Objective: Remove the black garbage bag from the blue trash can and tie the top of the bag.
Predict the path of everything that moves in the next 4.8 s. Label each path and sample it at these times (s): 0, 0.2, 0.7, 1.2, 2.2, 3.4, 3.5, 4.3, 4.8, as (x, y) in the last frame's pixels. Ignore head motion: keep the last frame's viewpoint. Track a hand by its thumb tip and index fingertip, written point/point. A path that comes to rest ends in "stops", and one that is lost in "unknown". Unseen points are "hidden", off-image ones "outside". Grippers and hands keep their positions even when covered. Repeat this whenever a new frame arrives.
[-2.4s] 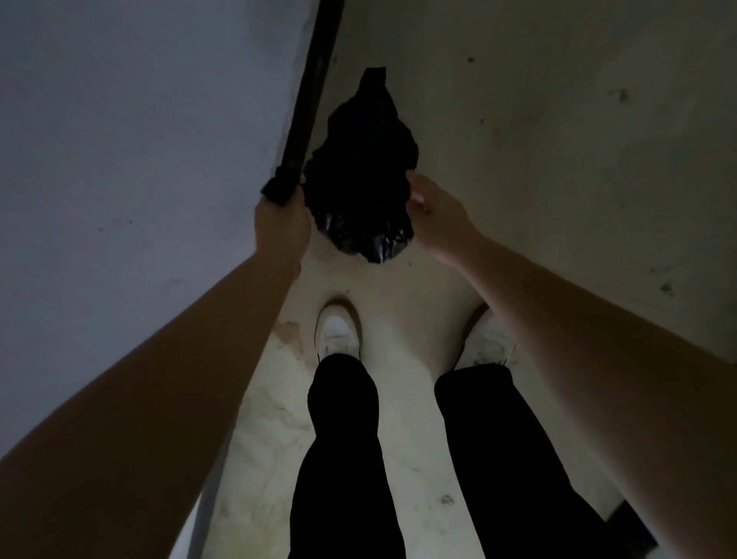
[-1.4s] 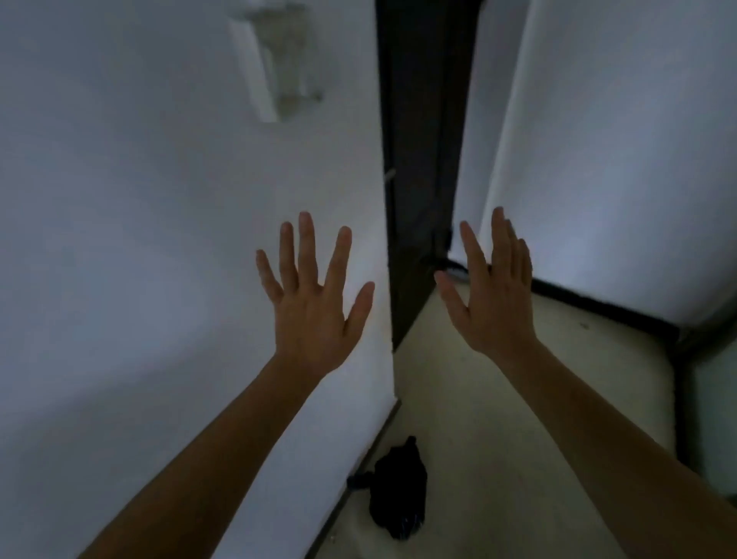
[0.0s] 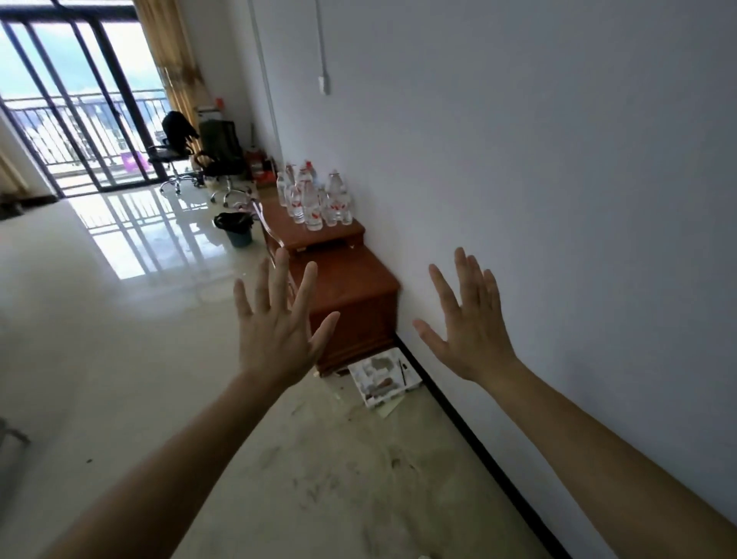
left hand: (331, 313)/(305, 263) (288, 256)/(262, 220) (188, 224)/(161, 203) (132, 185)/(117, 176) (129, 150)/(124, 146) (194, 158)/(196, 158) (198, 165)/(201, 165) (217, 223)/(215, 224) (217, 209)/(216, 211)
right hand: (417, 317)/(435, 264) (353, 262)/(367, 220) (231, 224)/(230, 195) (181, 188)/(184, 168) (157, 150)/(165, 144) (214, 164)/(223, 165) (217, 171)/(225, 173) (244, 225)/(242, 230) (235, 208)/(234, 207)

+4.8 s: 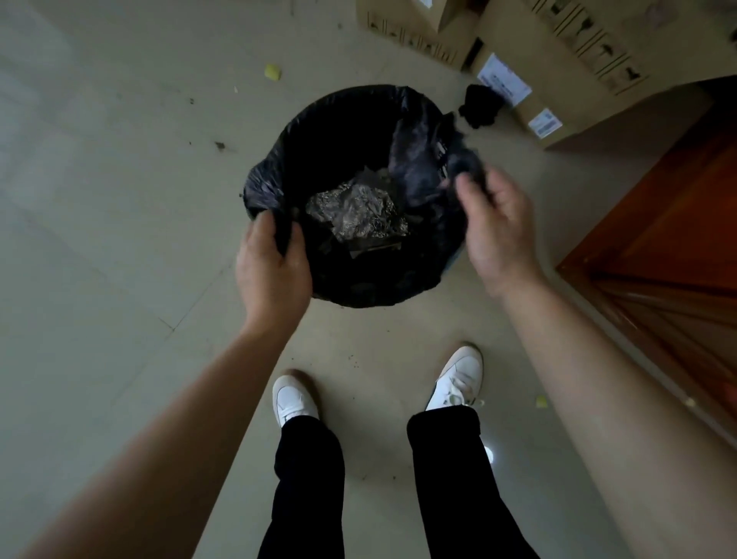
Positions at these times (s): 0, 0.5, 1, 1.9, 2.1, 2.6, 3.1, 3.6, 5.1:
black garbage bag with long handles: (360, 198) (331, 217) (44, 280) outside (21, 495) (128, 423) (179, 370) (195, 348) (193, 340)
left hand: (292, 225)/(289, 235) (166, 144)/(161, 148) outside unknown
right hand: (459, 178)/(446, 172) (472, 120)/(492, 135) unknown

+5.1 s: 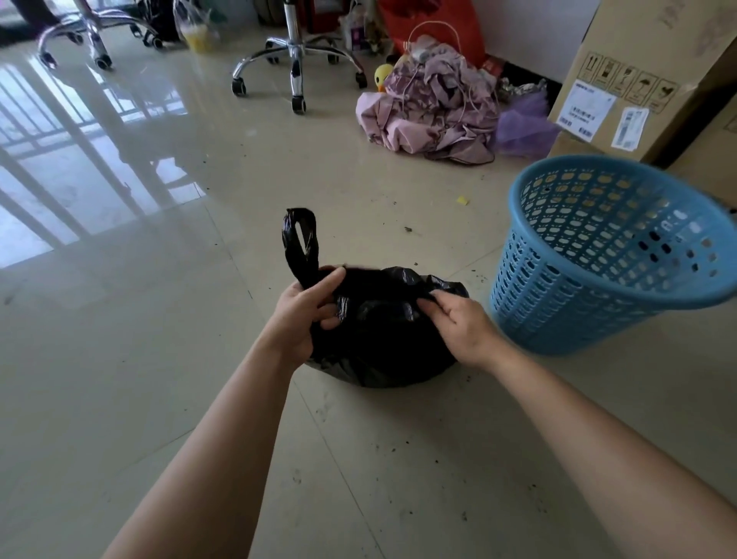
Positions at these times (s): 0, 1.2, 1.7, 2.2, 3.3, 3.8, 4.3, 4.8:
black garbage bag with long handles: (380, 327) (403, 343) (385, 326) (386, 330) (380, 322) (395, 349) (393, 323) (398, 347)
left hand: (345, 274)/(337, 280) (391, 290)/(383, 321) (356, 264)/(369, 277) (363, 269)/(378, 276) (342, 256)/(340, 250) (353, 296)/(336, 279) (326, 229)/(345, 251) (273, 254)/(303, 266)
right hand: (419, 299)/(417, 313) (422, 265)/(426, 265) (405, 342)/(405, 329) (412, 289)/(404, 297) (396, 299)/(399, 287) (415, 287)/(402, 291) (458, 240)/(432, 239) (475, 257)/(475, 264)

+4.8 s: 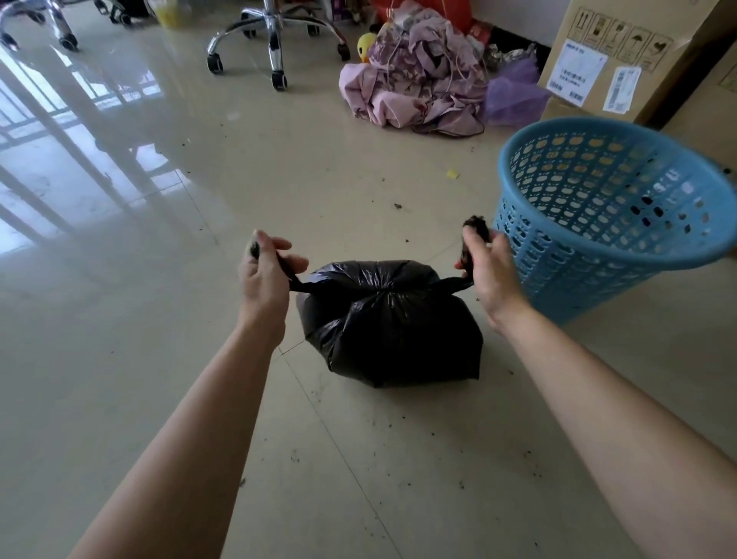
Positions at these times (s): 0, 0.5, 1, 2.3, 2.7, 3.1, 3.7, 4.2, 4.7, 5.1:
black garbage bag with long handles: (389, 323) (391, 323) (380, 310) (394, 353) (398, 349) (397, 324) (368, 298) (394, 337) (398, 337) (390, 336)
left hand: (255, 232)/(287, 244) (336, 283)/(309, 288) (335, 237)/(346, 245) (368, 285)/(378, 296) (372, 273)/(393, 289) (346, 259)/(352, 273) (358, 291)/(325, 280) (349, 276)/(338, 265) (346, 278)/(347, 257) (354, 262)/(351, 253)
right hand: (465, 227)/(465, 235) (424, 272)/(443, 305) (426, 249)/(412, 261) (384, 305)/(382, 312) (399, 233)/(393, 237) (427, 209)/(422, 220) (422, 245)/(415, 231) (396, 309)/(393, 298) (385, 303)/(391, 295) (382, 311)/(376, 293)

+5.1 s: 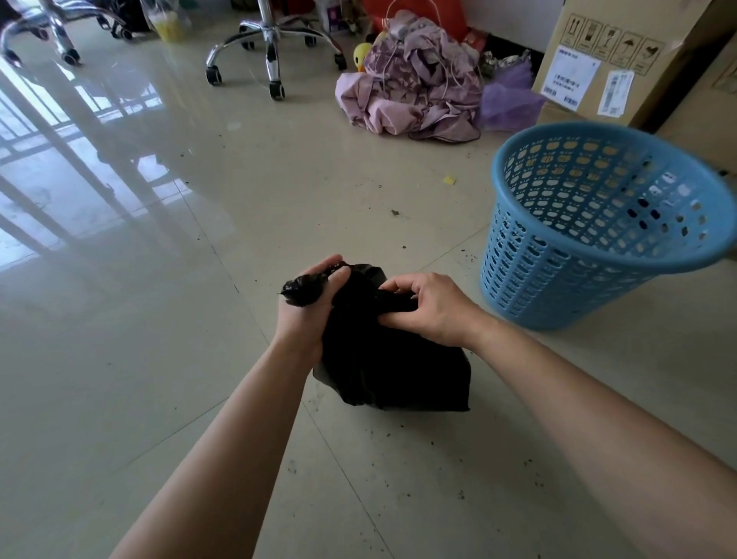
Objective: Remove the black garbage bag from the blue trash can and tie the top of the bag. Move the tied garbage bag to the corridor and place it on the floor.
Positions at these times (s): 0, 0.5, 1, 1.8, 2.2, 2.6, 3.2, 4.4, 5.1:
black garbage bag with long handles: (386, 343) (376, 349) (379, 351) (376, 344) (371, 400) (345, 396) hidden hidden hidden
left hand: (349, 270)/(346, 260) (334, 298)/(327, 289) (358, 285)/(349, 279) (335, 330)/(336, 328) (323, 390)/(325, 383) (244, 373)/(261, 363) unknown
right hand: (377, 318)/(371, 301) (395, 278)/(391, 288) (386, 272)/(388, 269) (400, 322)/(410, 311) (415, 384)/(414, 370) (437, 375)/(436, 350) unknown

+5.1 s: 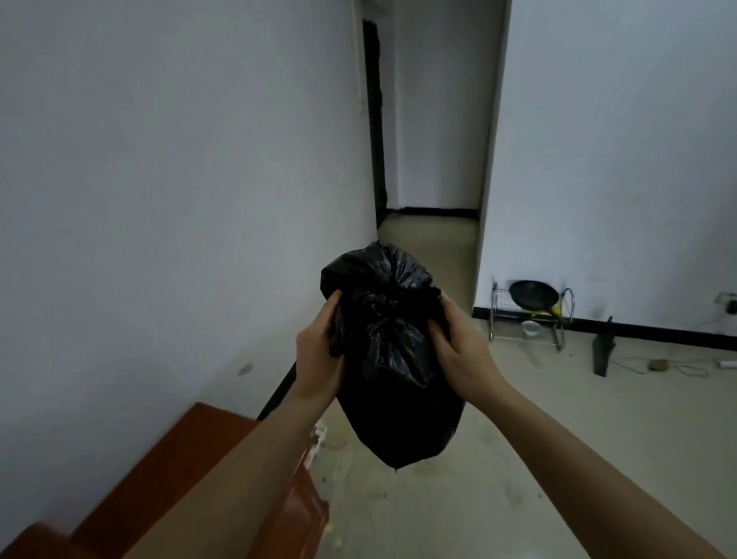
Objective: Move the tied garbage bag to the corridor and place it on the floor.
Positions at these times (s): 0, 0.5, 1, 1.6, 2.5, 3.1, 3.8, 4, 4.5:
black garbage bag with long handles: (389, 352) (352, 229) (373, 182) (378, 139) (388, 164) (385, 227) (377, 241) stops
left hand: (356, 319)/(343, 289) (327, 214)/(323, 203) (356, 166)/(358, 165) (364, 135)/(365, 135) (381, 159)/(381, 161) (378, 228)/(378, 230) (367, 253)/(369, 254) (368, 233)/(367, 236) (382, 143)/(380, 139)
right hand: (429, 320)/(424, 290) (373, 211)/(370, 196) (388, 173)/(391, 160) (391, 137)/(390, 132) (394, 164)/(395, 166) (394, 232)/(394, 234) (386, 256)/(386, 259) (388, 238)/(390, 240) (404, 147)/(408, 143)

